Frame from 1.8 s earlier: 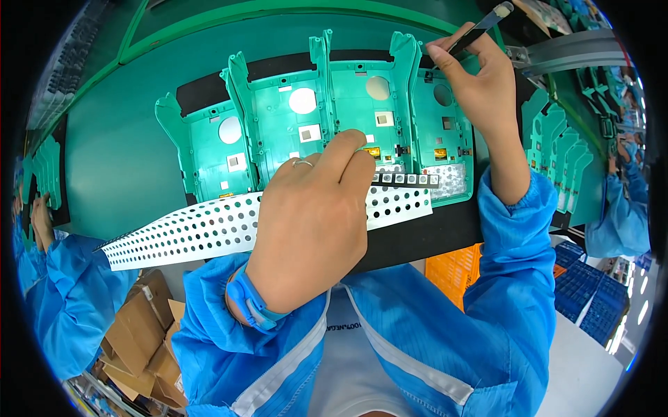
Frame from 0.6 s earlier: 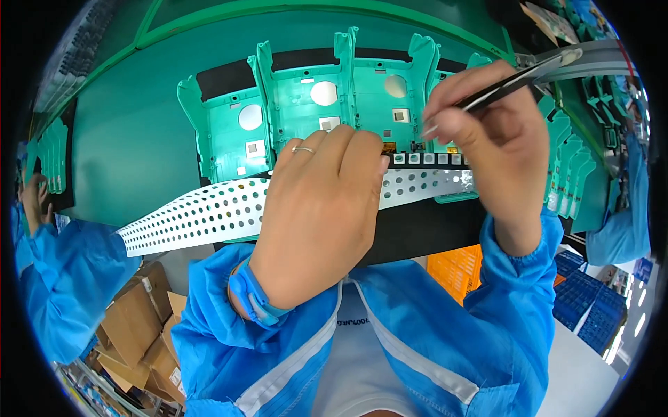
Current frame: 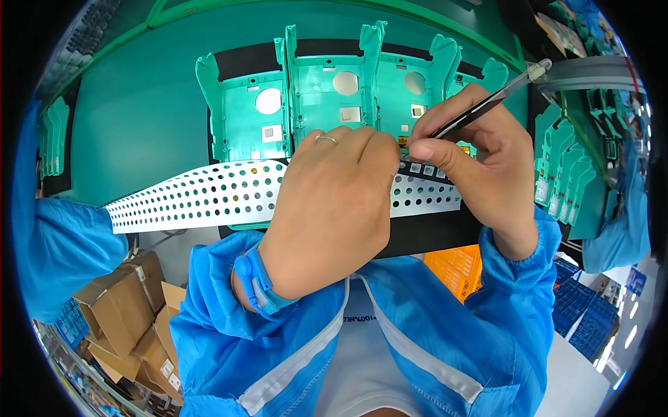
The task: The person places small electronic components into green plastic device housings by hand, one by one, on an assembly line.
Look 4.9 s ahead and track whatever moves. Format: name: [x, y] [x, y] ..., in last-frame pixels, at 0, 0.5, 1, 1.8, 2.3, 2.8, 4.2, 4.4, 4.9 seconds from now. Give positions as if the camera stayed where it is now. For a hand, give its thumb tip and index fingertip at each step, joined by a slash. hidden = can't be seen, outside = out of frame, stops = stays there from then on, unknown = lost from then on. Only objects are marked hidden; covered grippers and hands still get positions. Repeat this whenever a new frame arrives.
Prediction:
black metal tweezers: [478, 108] [465, 209] [462, 19] [441, 18] [448, 19] [420, 91] [395, 8] [407, 12] [405, 13]
white perforated backing sheet: [269, 190] [270, 193] [221, 237] [220, 213] [221, 214] [212, 217] [206, 211] stops
black strip of square gaskets: [405, 167] [400, 175] [386, 182] [358, 165] [350, 168] [348, 166] [329, 155] [331, 163] [330, 161]
small black square gasket: hidden hidden [413, 57] [396, 58] [396, 59] [396, 59] hidden hidden hidden
small black square gasket: hidden hidden hidden hidden hidden hidden [342, 53] [356, 59] [354, 59]
left hand: [385, 160]/[383, 163] [372, 183]/[383, 173] [328, 204]/[339, 175] [313, 183]/[330, 162] [317, 179]/[330, 158] [320, 168]/[318, 165] [308, 164]/[309, 156] [305, 166]/[305, 163] [304, 165]/[307, 157]
right hand: [411, 150]/[423, 131] [410, 191]/[419, 179] [426, 33]/[436, 34] [408, 34]/[420, 32] [421, 31]/[432, 25] [347, 147]/[360, 116] [375, 33]/[387, 26] [369, 33]/[381, 29] [368, 34]/[382, 31]

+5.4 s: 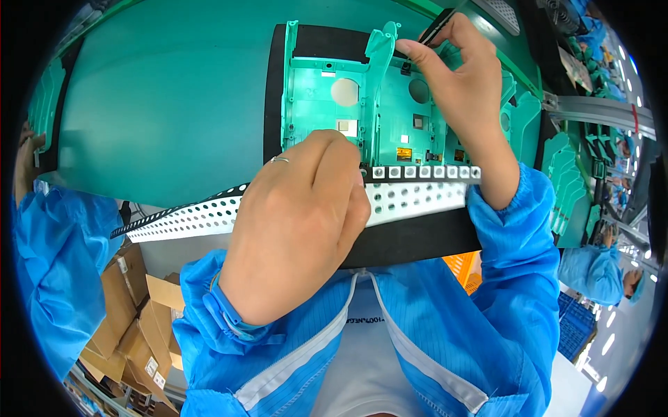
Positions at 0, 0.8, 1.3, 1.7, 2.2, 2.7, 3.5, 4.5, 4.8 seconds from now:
black metal tweezers: [435, 28] [447, 107] [432, 308] [467, 45] [396, 7] [394, 9] [376, 9] [490, 46] [476, 44]
white perforated backing sheet: [232, 215] [218, 220] [217, 230] [219, 225] [215, 224] [217, 223] [213, 223] stops
black strip of square gaskets: [367, 173] [364, 176] [362, 193] [352, 177] [343, 177] [346, 176] [338, 176] [330, 177] [324, 173]
left hand: [342, 175]/[348, 162] [335, 169]/[339, 170] [334, 183]/[339, 188] [319, 179]/[328, 171] [312, 176]/[326, 163] [312, 176]/[325, 166] [305, 176]/[318, 169] [309, 171]/[317, 174] [302, 168]/[310, 171]
right hand: [408, 47]/[432, 41] [365, 157]/[383, 133] [358, 231]/[391, 233] [371, 65]/[383, 57] [343, 32]/[362, 26] [343, 35]/[362, 28] [332, 40]/[354, 28] [446, 41]/[458, 39] [429, 47]/[443, 45]

